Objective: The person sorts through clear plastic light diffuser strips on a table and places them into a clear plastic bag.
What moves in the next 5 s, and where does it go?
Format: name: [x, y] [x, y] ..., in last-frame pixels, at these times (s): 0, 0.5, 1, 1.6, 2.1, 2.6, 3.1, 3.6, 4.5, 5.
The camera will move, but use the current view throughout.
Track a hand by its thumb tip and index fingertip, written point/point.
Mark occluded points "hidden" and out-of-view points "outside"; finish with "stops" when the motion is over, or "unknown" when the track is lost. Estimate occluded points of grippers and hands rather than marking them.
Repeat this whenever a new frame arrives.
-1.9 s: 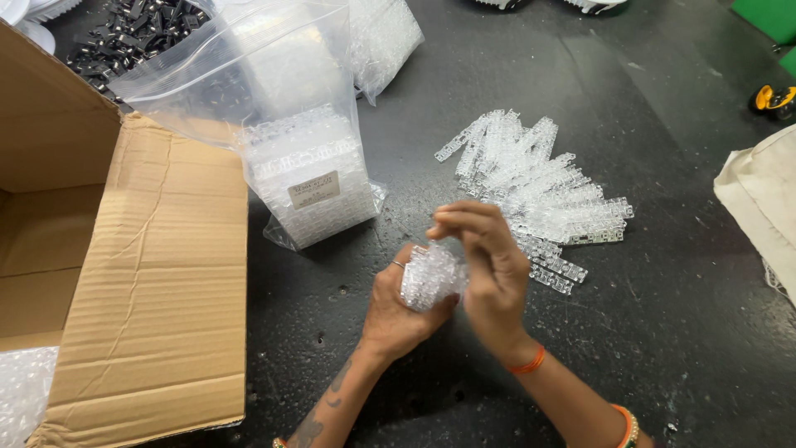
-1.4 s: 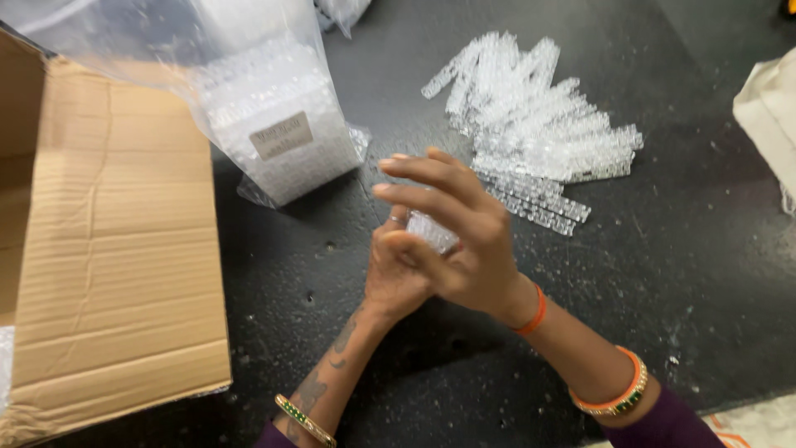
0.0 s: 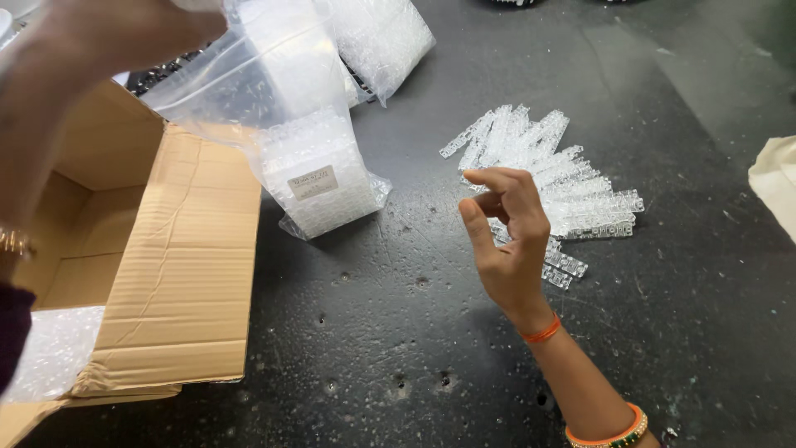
clear zip bag of diffuser strips with white label: [298, 152] [298, 152] [298, 152] [291, 136] [318, 154] [307, 148] [301, 159] [266, 155] [218, 162] [214, 162]
bundle of clear diffuser strips: [199, 5] [262, 35] [253, 31] [223, 41] [294, 107] hidden hidden hidden hidden hidden
left hand: [229, 39]/[209, 17] [260, 93]/[246, 55] [249, 92]/[229, 53] [250, 74]/[256, 77] [290, 152]/[294, 99] [214, 108]/[213, 97] [187, 98]/[175, 106] [128, 96]/[122, 97] [65, 69]/[52, 52] [69, 114]/[92, 95]
right hand: [464, 200]/[467, 179] [467, 202]/[461, 189] [334, 117]/[317, 112] [267, 39]/[268, 37] [257, 53]/[261, 54] [301, 53]/[299, 48] [309, 60]/outside [290, 117]/[283, 95] [259, 251]/[277, 150] [263, 231]/[271, 155]

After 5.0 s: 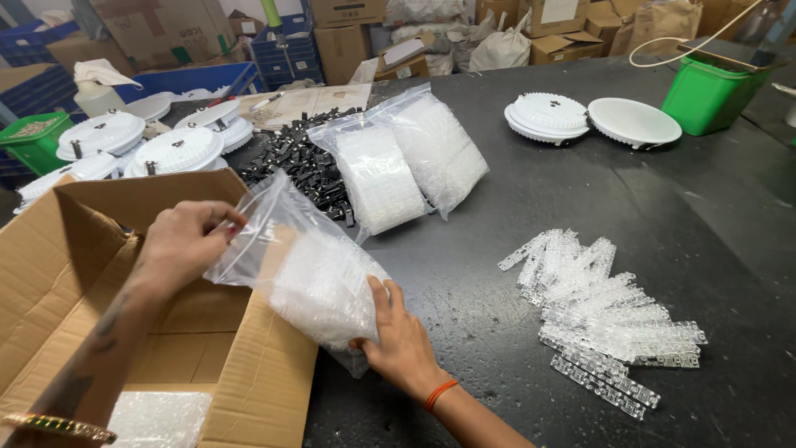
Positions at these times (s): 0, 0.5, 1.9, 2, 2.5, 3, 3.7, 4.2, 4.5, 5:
bundle of clear diffuser strips: hidden hidden hidden hidden hidden [538, 341] [527, 374] [507, 349] [497, 352] [481, 368]
left hand: [226, 235]/[243, 220] [208, 200]/[212, 190] [532, 343]/[537, 340] [524, 340]/[527, 336] [522, 347]/[524, 341] [514, 347]/[515, 340] [523, 351]/[526, 343] [518, 361]/[518, 346] [505, 360]/[510, 356] [477, 328]/[482, 314]
right hand: [353, 345]/[372, 277] [436, 347]/[440, 303] [607, 385]/[624, 382] [602, 385]/[617, 381] [607, 404]/[620, 396] [561, 366]/[564, 362] [567, 365]/[562, 361] [619, 342]/[598, 332] [627, 354]/[613, 342] [634, 352]/[631, 341]

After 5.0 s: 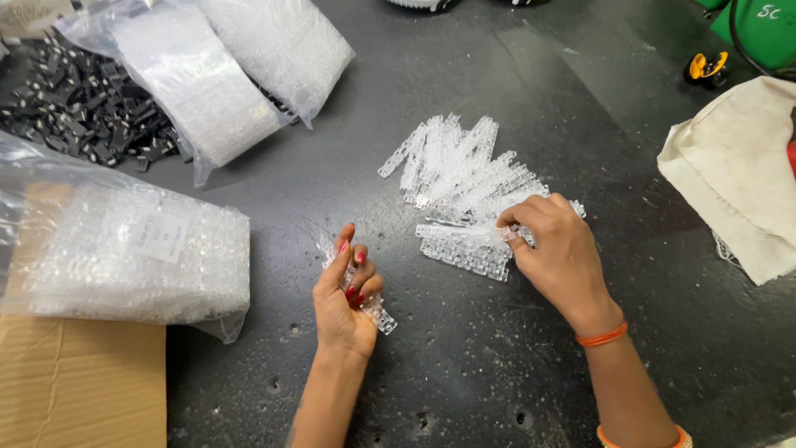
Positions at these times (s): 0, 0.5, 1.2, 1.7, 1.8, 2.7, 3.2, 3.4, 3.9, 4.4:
bundle of clear diffuser strips: [357, 289] [380, 276] [374, 261] [353, 249] [337, 255] [378, 265] [393, 265] [394, 267] [407, 267] [410, 263]
left hand: [344, 248]/[349, 230] [374, 237]/[385, 232] [382, 245]/[390, 240] [365, 226]/[374, 235] [356, 226]/[361, 239] [405, 252]/[403, 257] [398, 237]/[423, 233] [398, 238]/[420, 231] [393, 240]/[413, 228] [403, 239]/[416, 218]
right hand: [505, 230]/[502, 220] [433, 260]/[432, 267] [406, 296]/[411, 274] [464, 245]/[469, 236] [463, 244]/[472, 235] [428, 260]/[434, 249] [425, 259]/[430, 245] [427, 256]/[430, 252] [419, 269]/[416, 256] [411, 275]/[414, 263]

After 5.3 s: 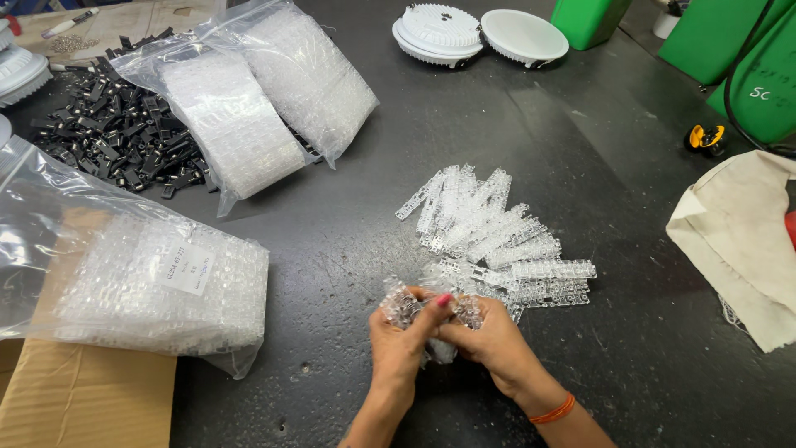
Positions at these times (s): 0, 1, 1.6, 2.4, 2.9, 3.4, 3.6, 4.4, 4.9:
bundle of clear diffuser strips: [417, 317] [367, 312] [369, 312] [391, 315] [399, 312] [359, 309] [369, 312] [402, 319] [398, 306]
left hand: [438, 302]/[433, 294] [392, 289]/[395, 289] [390, 287]/[390, 289] [422, 297]/[415, 289] [421, 302]/[414, 281] [374, 284]/[374, 277] [382, 288]/[380, 275] [409, 297]/[400, 284] [429, 295]/[425, 298]
right hand: [435, 323]/[433, 314] [455, 300]/[457, 271] [490, 278]/[494, 270] [456, 298]/[447, 275] [436, 328]/[421, 301] [475, 318]/[484, 291] [477, 307]/[481, 294] [438, 312]/[437, 299] [551, 286]/[555, 251]

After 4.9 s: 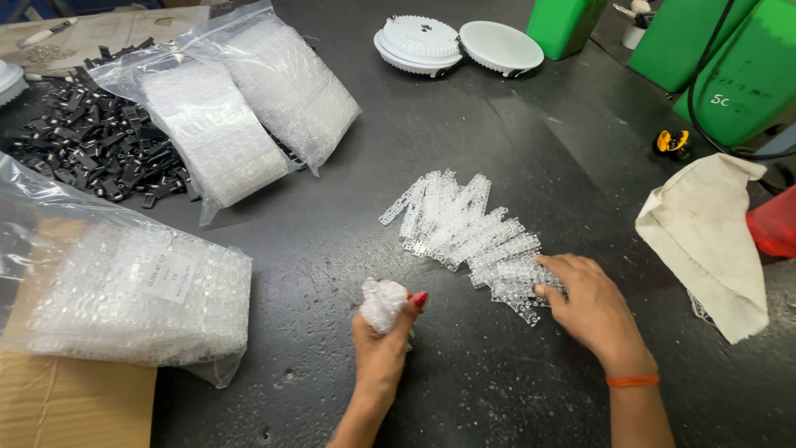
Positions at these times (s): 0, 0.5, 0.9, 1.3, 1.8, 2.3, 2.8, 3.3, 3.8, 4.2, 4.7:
bundle of clear diffuser strips: [386, 309] [365, 317] [390, 318] [386, 318] [388, 317] [359, 317] [387, 317] [353, 309] [353, 304] [373, 316] [389, 315]
left hand: [416, 297]/[413, 300] [389, 295]/[382, 294] [426, 306]/[412, 286] [419, 301]/[411, 290] [416, 305]/[394, 296] [377, 291]/[379, 276] [418, 303]/[399, 287] [393, 299]/[370, 274] [385, 292]/[372, 279] [406, 305]/[387, 291] [426, 310]/[409, 297]
right hand: [535, 286]/[538, 253] [516, 272]/[519, 246] [444, 306]/[435, 287] [453, 294]/[441, 290] [431, 313]/[422, 300] [505, 314]/[520, 293] [430, 308]/[426, 286] [415, 327]/[415, 286] [527, 299]/[536, 287] [511, 279]/[504, 269] [441, 319]/[450, 319]

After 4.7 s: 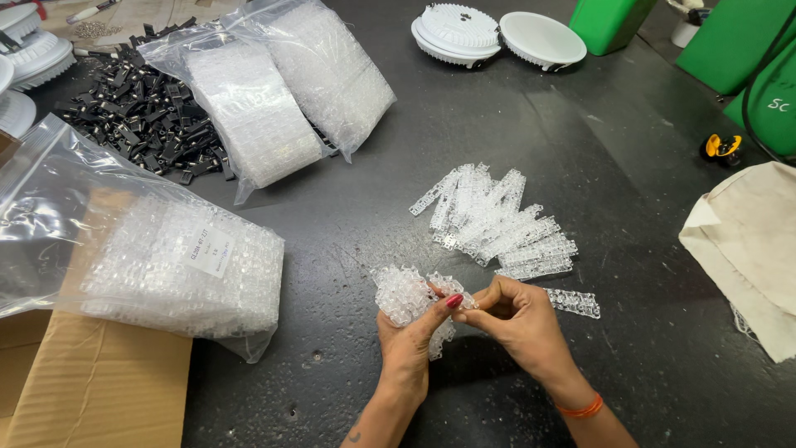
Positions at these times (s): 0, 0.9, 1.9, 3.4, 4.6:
bundle of clear diffuser strips: [412, 305] [385, 291] [424, 302] [419, 303] [4, 47]
left hand: [450, 302]/[433, 288] [419, 286]/[398, 267] [456, 309]/[442, 291] [455, 303]/[436, 288] [78, 130]/outside
right hand: [464, 312]/[473, 313] [541, 307]/[552, 296] [534, 283]/[528, 250] [459, 312]/[451, 298] [510, 278]/[503, 267]

